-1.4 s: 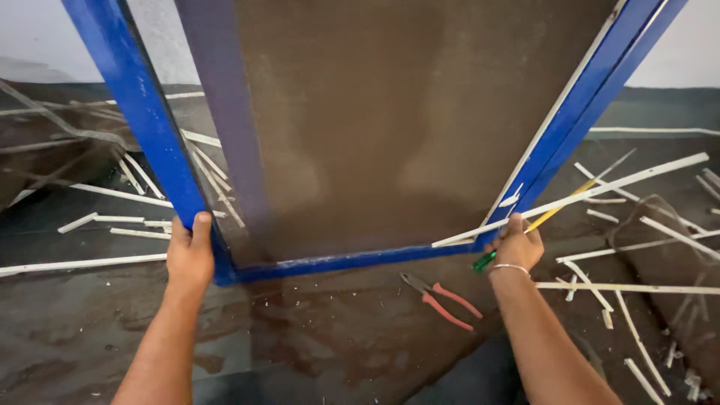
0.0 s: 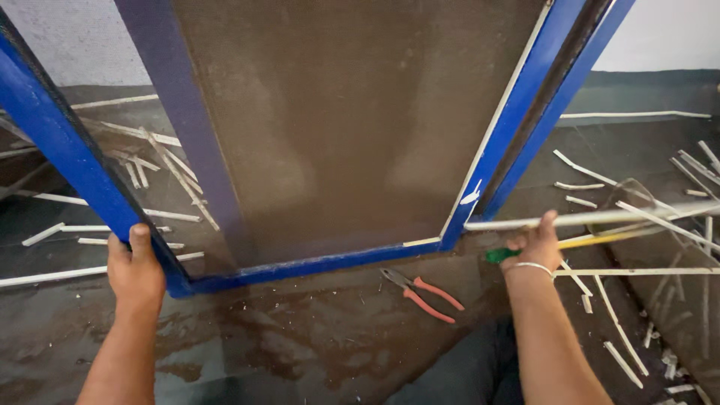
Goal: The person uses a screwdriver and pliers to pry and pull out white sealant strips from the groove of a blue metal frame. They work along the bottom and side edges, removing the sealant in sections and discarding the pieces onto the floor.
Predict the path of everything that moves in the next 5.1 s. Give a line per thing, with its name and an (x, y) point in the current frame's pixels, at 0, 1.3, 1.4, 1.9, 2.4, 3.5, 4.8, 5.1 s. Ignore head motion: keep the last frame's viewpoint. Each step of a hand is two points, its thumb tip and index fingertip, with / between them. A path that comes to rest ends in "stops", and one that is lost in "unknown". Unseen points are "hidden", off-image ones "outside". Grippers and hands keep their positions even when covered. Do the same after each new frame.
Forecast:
blue metal frame with mesh screen: (287, 135) (304, 135) stops
green-handled screwdriver with yellow shaft: (579, 241) (463, 278) (470, 287) (419, 249) (482, 218) (532, 184) (515, 177) (517, 178)
red-handled pliers: (421, 294) (421, 294) (421, 294) (421, 294) (429, 290) (628, 140) (637, 226) outside
medium-length white sealant strip: (596, 217) (628, 199) stops
left hand: (142, 209)/(138, 211) (393, 300)/(394, 307) (385, 288)/(383, 291) (351, 219)/(367, 245) (480, 178)/(470, 207) (563, 164)/(553, 168) (546, 156)/(527, 169) (546, 164)/(528, 171)
right hand: (532, 210)/(529, 215) (442, 276)/(424, 268) (471, 261)/(451, 260) (479, 279)/(476, 253) (491, 309)/(478, 273) (663, 161)/(668, 138) (576, 245)/(566, 219) (566, 226)/(566, 213)

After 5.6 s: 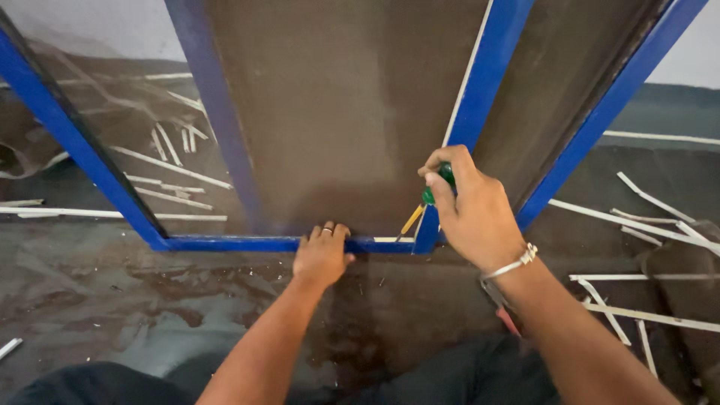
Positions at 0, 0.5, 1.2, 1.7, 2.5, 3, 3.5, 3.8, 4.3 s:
blue metal frame with mesh screen: (259, 118) (269, 129) (264, 124) (280, 127) (289, 130) (291, 117) (298, 121) stops
green-handled screwdriver with yellow shaft: (423, 207) (430, 258) (487, 274) (483, 312) (450, 247) (482, 331) (547, 288) (535, 294) (509, 263)
left hand: (356, 257)/(346, 230) (360, 247)/(342, 219) (363, 247)/(345, 221) (374, 254)/(357, 230) (382, 262)/(368, 239) (389, 258)/(377, 236) (390, 260)/(378, 239) stops
right hand: (428, 173)/(433, 160) (452, 286)/(457, 272) (543, 314)/(531, 282) (542, 344)/(519, 326) (472, 255)/(472, 246) (562, 345)/(546, 329) (611, 317)/(595, 292) (583, 313)/(576, 298) (549, 275)/(542, 260)

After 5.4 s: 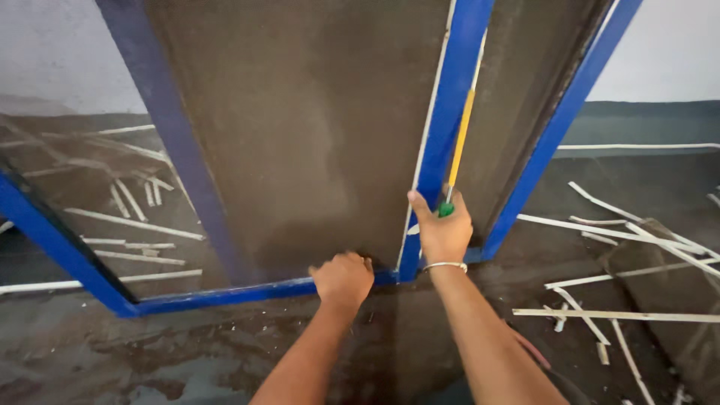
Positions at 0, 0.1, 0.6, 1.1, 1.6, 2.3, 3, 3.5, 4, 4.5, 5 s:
blue metal frame with mesh screen: (231, 146) (229, 154) (240, 158) (230, 157) (239, 163) (257, 173) (260, 176) (281, 184) stops
green-handled screwdriver with yellow shaft: (461, 141) (452, 160) (452, 165) (452, 160) (458, 162) (465, 167) (472, 161) (491, 151) (499, 281) (472, 269) (464, 282)
short white sealant strip: (368, 262) (354, 271) (363, 264) (371, 257) (347, 268) (352, 273) (363, 277) (369, 280) stops
left hand: (367, 262)/(349, 265) (349, 259)/(333, 268) (398, 270)/(388, 266) (364, 273)/(359, 271) (362, 265)/(357, 274) (361, 267)/(356, 278) (359, 262)/(345, 271) (359, 274)/(342, 279) (363, 282)/(349, 278) (357, 283)/(348, 279) (357, 291)/(349, 284)
right hand: (413, 186)/(441, 186) (407, 197)/(429, 200) (408, 199)/(427, 204) (407, 202)/(427, 212) (414, 199)/(434, 201) (420, 202)/(437, 201) (427, 203)/(445, 203) (453, 200)/(466, 201) (545, 305)/(545, 282) (512, 277)/(504, 258) (496, 288)/(492, 280)

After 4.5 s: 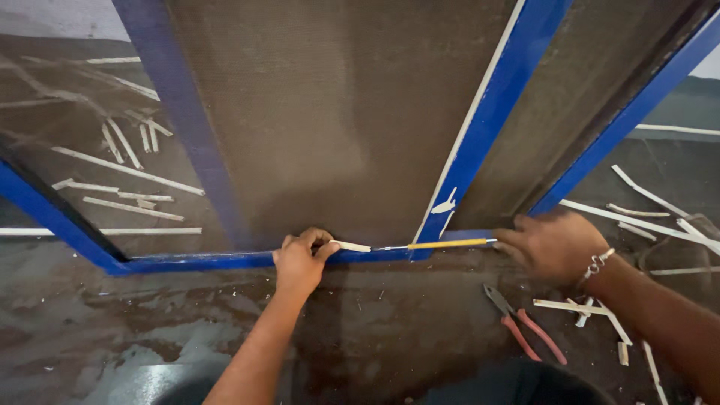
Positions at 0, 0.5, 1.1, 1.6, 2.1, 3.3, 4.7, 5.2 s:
blue metal frame with mesh screen: (242, 129) (242, 129) (242, 129) (242, 129) (242, 129) (223, 88) (362, 77) (233, 102)
green-handled screwdriver with yellow shaft: (464, 243) (454, 255) (451, 252) (425, 240) (453, 263) (588, 157) (394, 296) (232, 308)
short white sealant strip: (351, 245) (350, 250) (350, 249) (348, 248) (355, 250) (324, 321) stops
left hand: (337, 246)/(329, 241) (337, 254)/(329, 247) (337, 252)/(330, 246) (337, 250)/(331, 243) (340, 253)/(335, 249) outside unknown
right hand: (506, 256)/(501, 234) (487, 265)/(485, 256) (485, 261)/(482, 253) (463, 243)/(471, 244) (473, 273)/(477, 265) (531, 164)/(515, 152) (377, 261)/(378, 260) (209, 278)/(214, 267)

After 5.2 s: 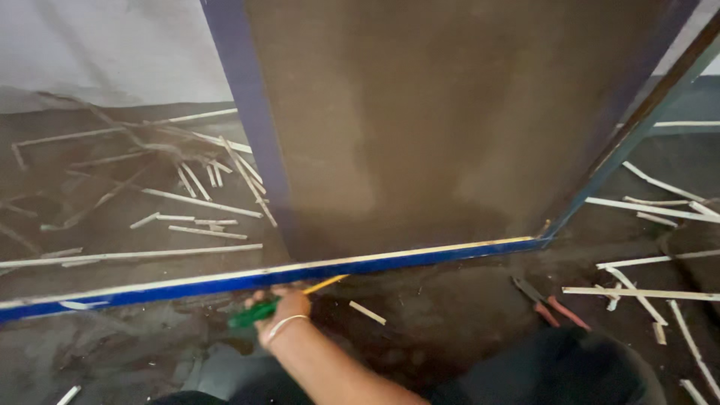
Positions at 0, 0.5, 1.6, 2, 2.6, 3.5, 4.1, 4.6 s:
green-handled screwdriver with yellow shaft: (298, 295) (293, 327) (368, 333) (290, 293) (295, 286) (433, 207) (461, 185) (476, 188)
red-handled pliers: (548, 306) (548, 306) (548, 306) (548, 299) (524, 250) (504, 263) (524, 251) (567, 152)
right hand: (280, 271)/(283, 262) (254, 315)/(246, 319) (408, 318)/(391, 323) (544, 311)/(561, 299) (523, 239)/(516, 228) (494, 258)/(497, 251) (511, 243)/(512, 240) (568, 160)/(579, 138)

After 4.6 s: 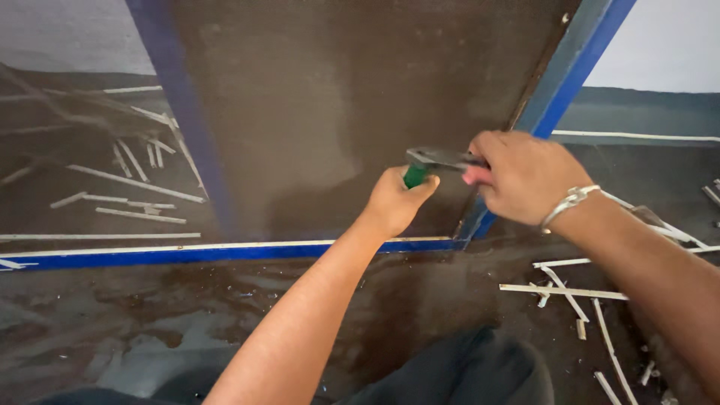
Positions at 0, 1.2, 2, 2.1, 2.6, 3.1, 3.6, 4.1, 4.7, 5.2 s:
green-handled screwdriver with yellow shaft: (409, 191) (405, 180) (394, 197) (407, 218) (393, 318) (447, 270) (447, 302) (481, 286) (488, 272) (579, 173)
red-handled pliers: (464, 166) (473, 184) (486, 315) stops
long white sealant strip: (231, 245) (231, 245) (231, 245) (231, 245) (231, 245) (233, 248) (240, 249) (245, 248) (267, 246) (262, 249)
left hand: (434, 178)/(424, 192) (431, 167)/(421, 181) (342, 261)/(328, 231) (340, 263)/(326, 230) (339, 260)/(325, 228) (343, 246)/(329, 233) (345, 245)/(334, 238) (343, 239)/(333, 238) (345, 239)/(333, 236) (349, 244)/(336, 241)
right hand: (485, 170)/(494, 150) (480, 199)/(486, 193) (381, 170)/(389, 166) (397, 207)/(401, 202) (375, 359)/(376, 340) (488, 301)/(477, 273) (472, 341)/(464, 305) (514, 332)/(509, 306) (519, 319)/(532, 309) (518, 224)/(528, 243)

